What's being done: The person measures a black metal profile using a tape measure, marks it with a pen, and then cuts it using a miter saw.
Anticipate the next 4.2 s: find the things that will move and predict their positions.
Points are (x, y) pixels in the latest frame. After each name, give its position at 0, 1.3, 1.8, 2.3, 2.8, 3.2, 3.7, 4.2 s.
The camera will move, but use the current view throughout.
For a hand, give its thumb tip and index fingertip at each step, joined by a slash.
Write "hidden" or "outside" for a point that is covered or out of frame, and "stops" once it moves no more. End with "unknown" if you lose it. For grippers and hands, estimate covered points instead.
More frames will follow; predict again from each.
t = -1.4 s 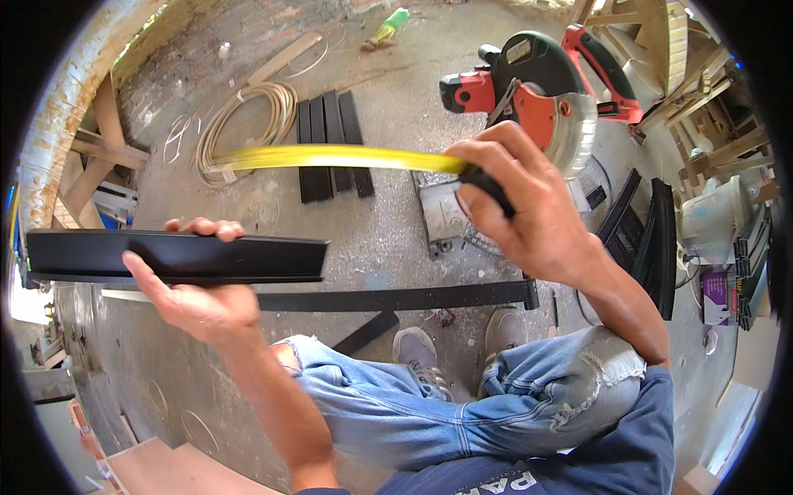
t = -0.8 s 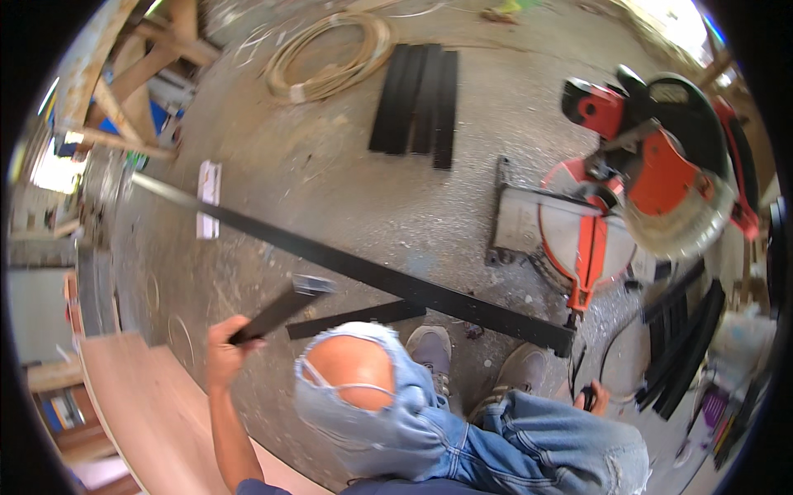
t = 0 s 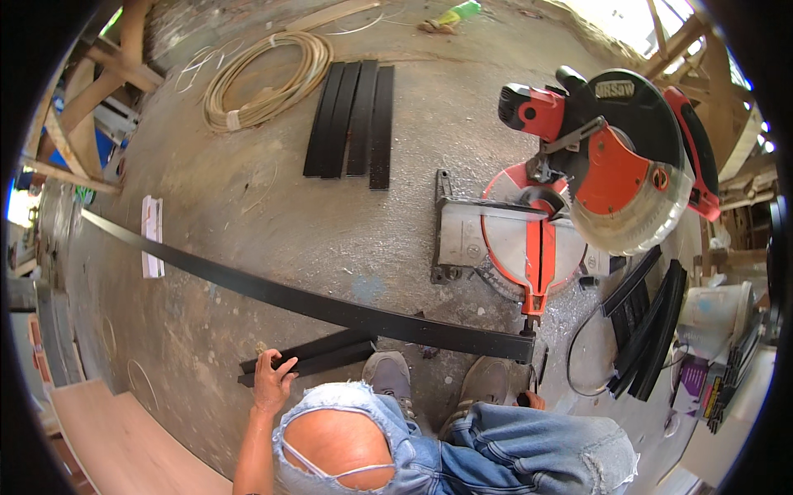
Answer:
short black metal profile: (310, 365) (335, 361) (350, 350) stops
short black metal profile: (310, 349) (339, 364) (352, 355) stops
long black metal profile: (266, 291) (348, 317) (355, 307) (411, 255) (460, 231) (464, 229) (474, 228) (466, 225)
left hand: (294, 380)/(294, 360) (231, 341)/(236, 343) (175, 268)/(186, 268) (224, 241)/(236, 238) (328, 228)/(335, 222) (363, 226)/(367, 229) (389, 223)/(393, 227) (384, 225)/(385, 226)
right hand: (508, 407)/(527, 392) (499, 350)/(495, 337) (507, 332)/(499, 325) (608, 274)/(596, 269) (637, 241)/(629, 243) (644, 241)/(635, 246) (648, 251)/(638, 264) (650, 247)/(639, 259)

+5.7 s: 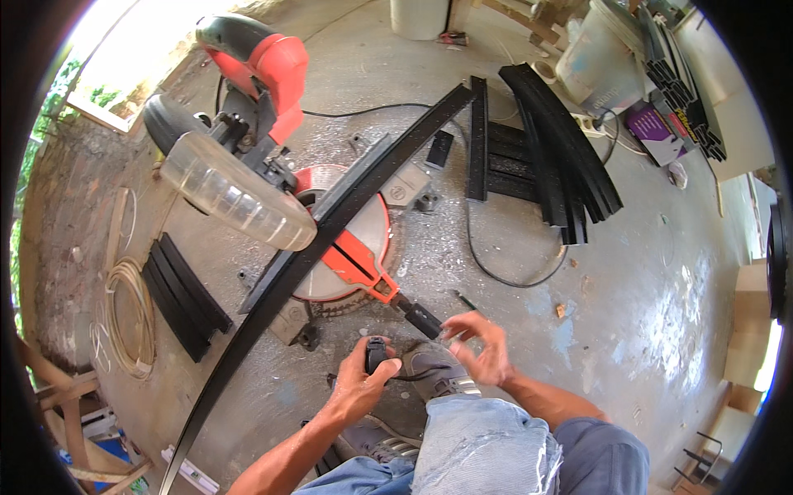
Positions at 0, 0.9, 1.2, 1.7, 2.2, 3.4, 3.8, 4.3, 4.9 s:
black and yellow tape measure: (375, 356) (383, 300) (264, 341) (275, 326) (271, 330) (271, 328) (267, 325) stops
dark marking pen: (466, 301) (393, 275) (470, 157) (448, 157) (454, 138) (446, 158) (357, 191) (376, 177) (371, 187)
left hand: (398, 358)/(391, 343) (387, 317)/(368, 286) (276, 338)/(271, 330) (282, 321)/(280, 320) (278, 324)/(276, 322) (278, 319)/(275, 320) stops
right hand: (449, 349)/(449, 321) (380, 300)/(385, 289) (449, 167)/(452, 162) (428, 151)/(427, 157) (433, 132)/(435, 139) (443, 132)/(418, 136) (333, 190)/(333, 211) (361, 193)/(357, 201) (358, 206)/(355, 209)

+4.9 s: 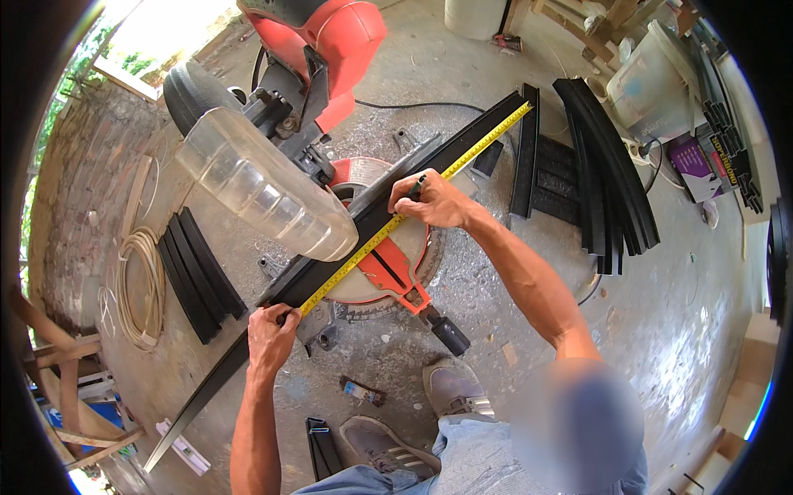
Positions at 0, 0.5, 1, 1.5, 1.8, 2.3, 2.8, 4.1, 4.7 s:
dark marking pen: (416, 188) (413, 188) (413, 189) (412, 190) (412, 190) (412, 191) (412, 191) (511, 187) (418, 365)

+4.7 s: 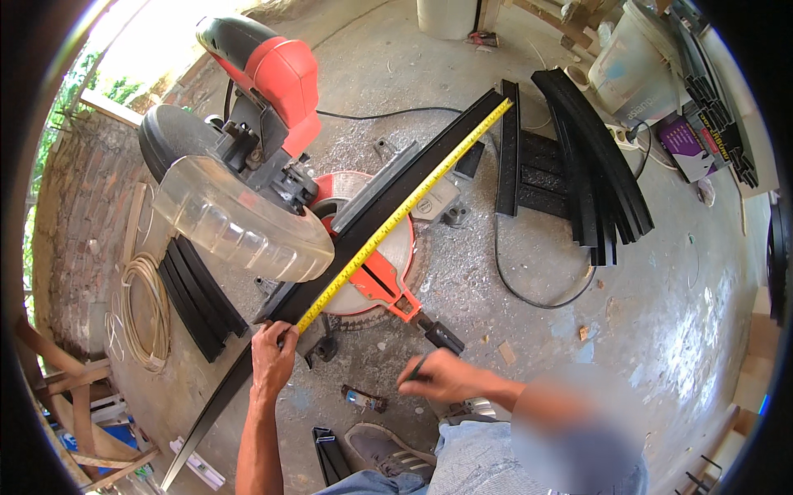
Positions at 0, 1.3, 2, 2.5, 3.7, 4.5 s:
black and yellow tape measure: (283, 338) (327, 280) stops
dark marking pen: (415, 370) (376, 397) stops
left hand: (296, 332)/(292, 329) (337, 274)/(332, 276) stops
right hand: (407, 390)/(407, 384) (383, 409)/(396, 399) stops

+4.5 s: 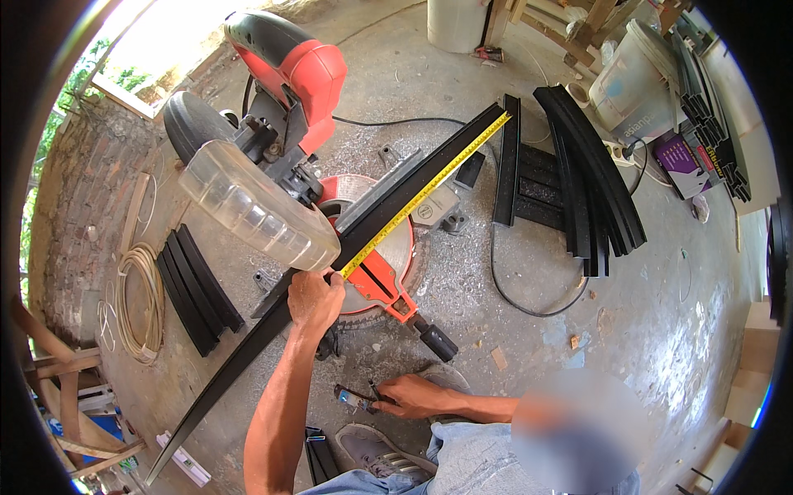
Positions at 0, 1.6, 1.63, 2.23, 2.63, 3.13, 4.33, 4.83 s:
black and yellow tape measure: (328, 278) hidden hidden (383, 370) stops
long black metal profile: (302, 282) (302, 282) (302, 282) (296, 294) (286, 311) (280, 316) (271, 320) (267, 329)
left hand: (337, 277)/(333, 279) (405, 381)/(397, 362) (406, 380)/(398, 359) (270, 355)/(257, 325) (263, 368)/(251, 335) (256, 370)/(244, 338) (331, 293)/(321, 274) (323, 291)/(316, 274)
right hand: (377, 407)/(389, 399) (479, 181)/(477, 181) (477, 172)/(475, 175) (454, 142)/(454, 153) (442, 155)/(442, 160) (428, 165)/(435, 170) (434, 162)/(456, 173) (210, 16)/(239, 15)

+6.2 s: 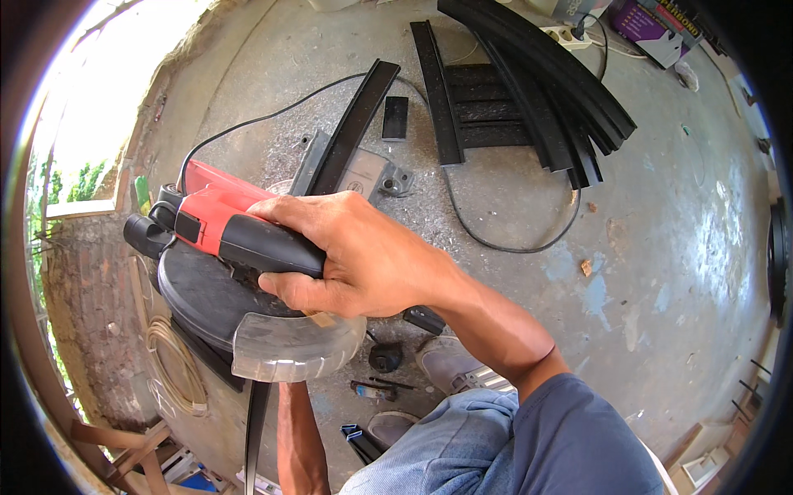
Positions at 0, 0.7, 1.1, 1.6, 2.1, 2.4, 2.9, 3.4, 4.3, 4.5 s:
long black metal profile: (260, 390) (261, 389) (261, 389) (261, 383) (267, 359) (268, 368) (277, 359) stops
red and black miter saw: (233, 282) (234, 281) (235, 279) (239, 277) (260, 258) (283, 229) (288, 196) (290, 188) stops
left hand: (294, 319)/(277, 306) (293, 320)/(276, 307) (293, 319)/(275, 305) (293, 316)/(276, 302) (301, 311)/(283, 300) (311, 298)/(296, 286) (322, 280)/(307, 267) stops
right hand: (284, 286)/(264, 223) (281, 285)/(259, 225) (285, 283)/(259, 224) (289, 284)/(266, 204) (261, 257)/(251, 209) (222, 188)/(270, 227) (198, 158)/(268, 200) (209, 144)/(274, 187) (215, 136)/(275, 182) (215, 132)/(278, 180)

